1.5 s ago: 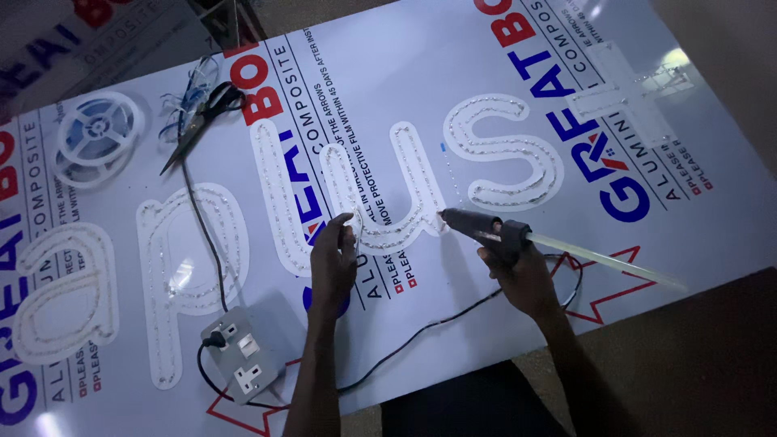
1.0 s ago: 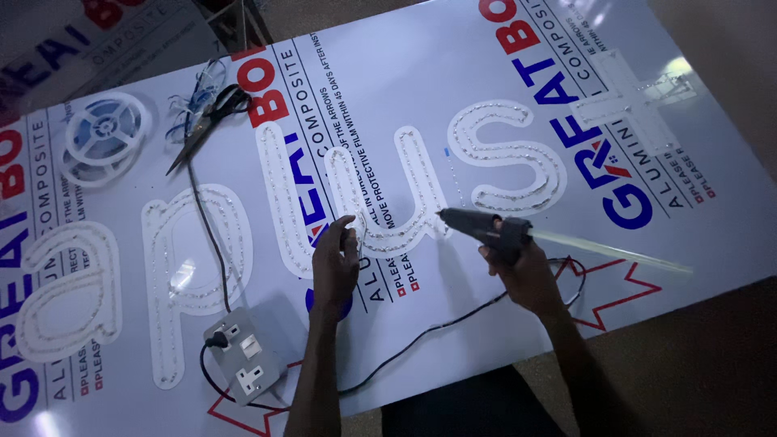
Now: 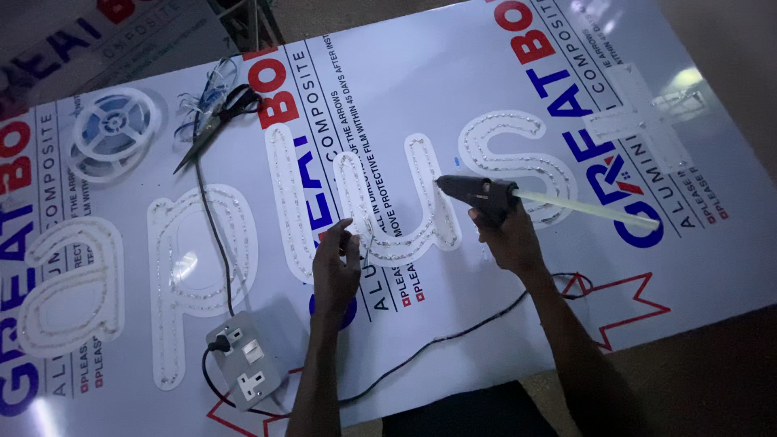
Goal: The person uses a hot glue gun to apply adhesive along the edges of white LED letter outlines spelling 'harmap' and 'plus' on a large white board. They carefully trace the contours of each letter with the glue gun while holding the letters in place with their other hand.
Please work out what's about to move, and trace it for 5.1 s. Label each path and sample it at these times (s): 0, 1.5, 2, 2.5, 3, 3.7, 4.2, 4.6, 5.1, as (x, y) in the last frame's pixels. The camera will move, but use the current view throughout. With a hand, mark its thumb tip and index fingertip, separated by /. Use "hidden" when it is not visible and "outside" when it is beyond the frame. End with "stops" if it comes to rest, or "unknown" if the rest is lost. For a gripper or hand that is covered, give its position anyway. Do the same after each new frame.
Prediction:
black hot glue gun: (482, 195) (462, 160) (460, 158) (460, 158) (469, 143) (466, 147) (459, 145) (478, 167) (509, 213)
right hand: (471, 215)/(484, 210) (446, 176)/(462, 168) (451, 177)/(463, 159) (448, 175)/(457, 173) (457, 161)/(471, 157) (455, 166)/(474, 159) (447, 162)/(465, 155) (467, 185)/(470, 186) (497, 233)/(500, 220)

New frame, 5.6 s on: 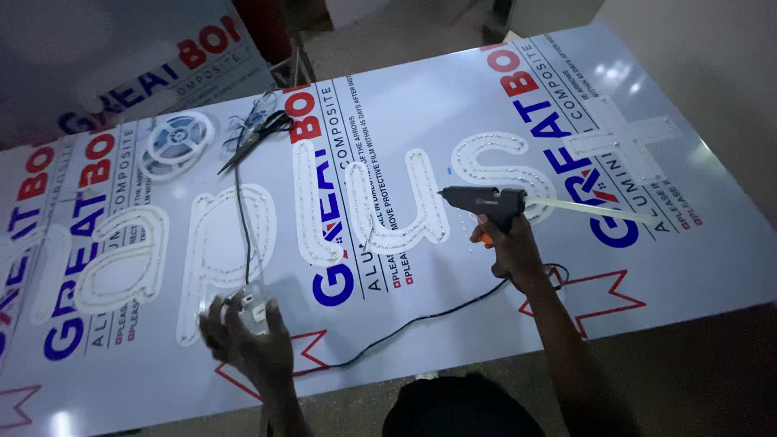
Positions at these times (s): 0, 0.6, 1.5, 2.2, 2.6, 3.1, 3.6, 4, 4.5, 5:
black hot glue gun: (489, 203) (526, 244) (584, 227) (577, 170) (548, 157) (508, 158) (511, 156) (514, 139) stops
grey double power socket box: (246, 312) (257, 322) (306, 322) stops
left hand: (271, 302)/(243, 299) (300, 318)/(242, 316) (461, 280)/(461, 273) (454, 193)/(449, 180) (454, 179)/(446, 172) stops
right hand: (480, 217)/(477, 211) (516, 260)/(511, 253) (572, 240)/(568, 244) (555, 177)/(553, 176) (540, 169)/(538, 170) (499, 170)/(510, 175) (502, 163)/(517, 174) (500, 152)/(511, 156) (497, 147)/(511, 153) (498, 146)/(512, 151)

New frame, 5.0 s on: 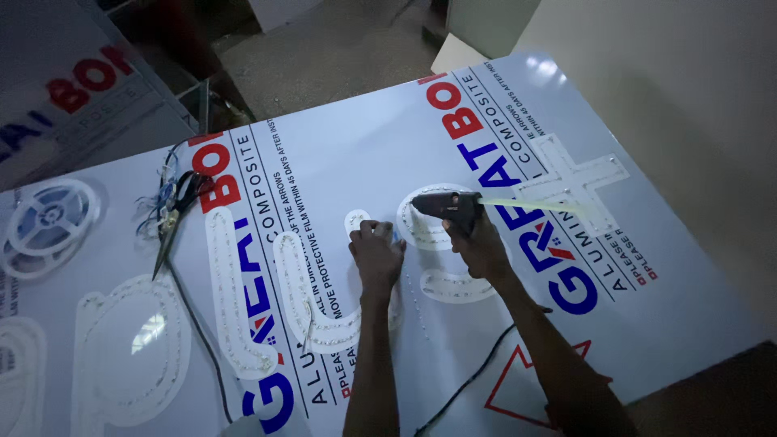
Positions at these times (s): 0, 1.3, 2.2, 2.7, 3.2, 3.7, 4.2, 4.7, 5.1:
black hot glue gun: (452, 208) (466, 219) (506, 193) (493, 197) (492, 196) (520, 205) (518, 211) (519, 209) (504, 208)
right hand: (441, 220)/(457, 219) (456, 233)/(470, 239) (494, 209)/(490, 211) (486, 205)/(493, 201) (484, 202)/(485, 203) (508, 219)/(515, 205) (504, 227)/(510, 225) (497, 222)/(506, 242) (489, 225)/(501, 211)

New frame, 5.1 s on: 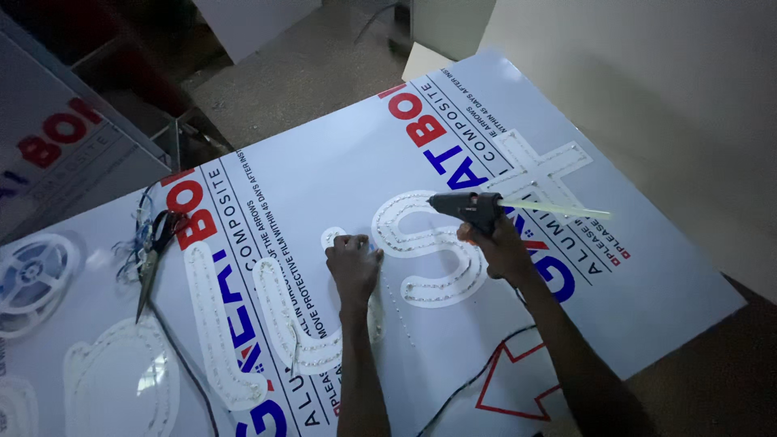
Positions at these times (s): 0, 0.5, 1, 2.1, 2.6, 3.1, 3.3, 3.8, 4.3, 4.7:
black hot glue gun: (470, 208) (461, 208) (460, 213) (462, 249) (462, 252) (512, 249) (515, 252) (513, 252) (509, 255) (529, 267)
right hand: (458, 226)/(469, 211) (450, 220)/(463, 219) (447, 235)/(449, 215) (456, 259)/(464, 284) (449, 267)/(463, 281) (490, 256)/(494, 267) (497, 266)/(502, 286) (501, 264)/(500, 282) (496, 269)/(508, 298) (517, 284)/(519, 273)

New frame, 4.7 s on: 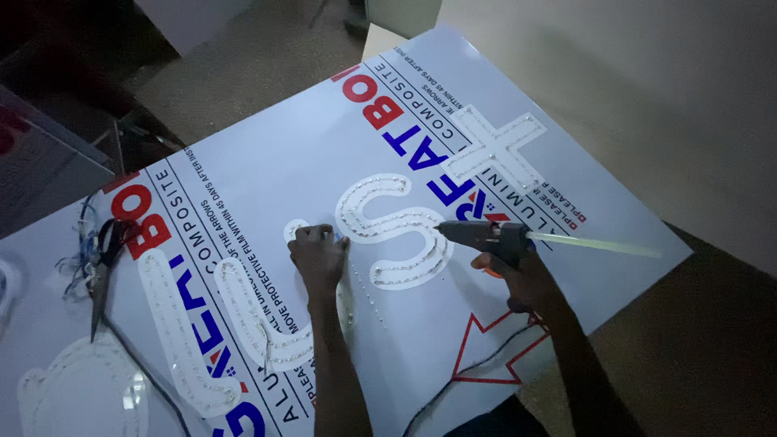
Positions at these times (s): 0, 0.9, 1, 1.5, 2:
black hot glue gun: (488, 238) (461, 235) (459, 233) (456, 234) (448, 224)
right hand: (477, 255)/(480, 245) (449, 249)/(461, 275) (451, 249)/(460, 273) (440, 244)/(454, 261) (437, 264)/(434, 236)

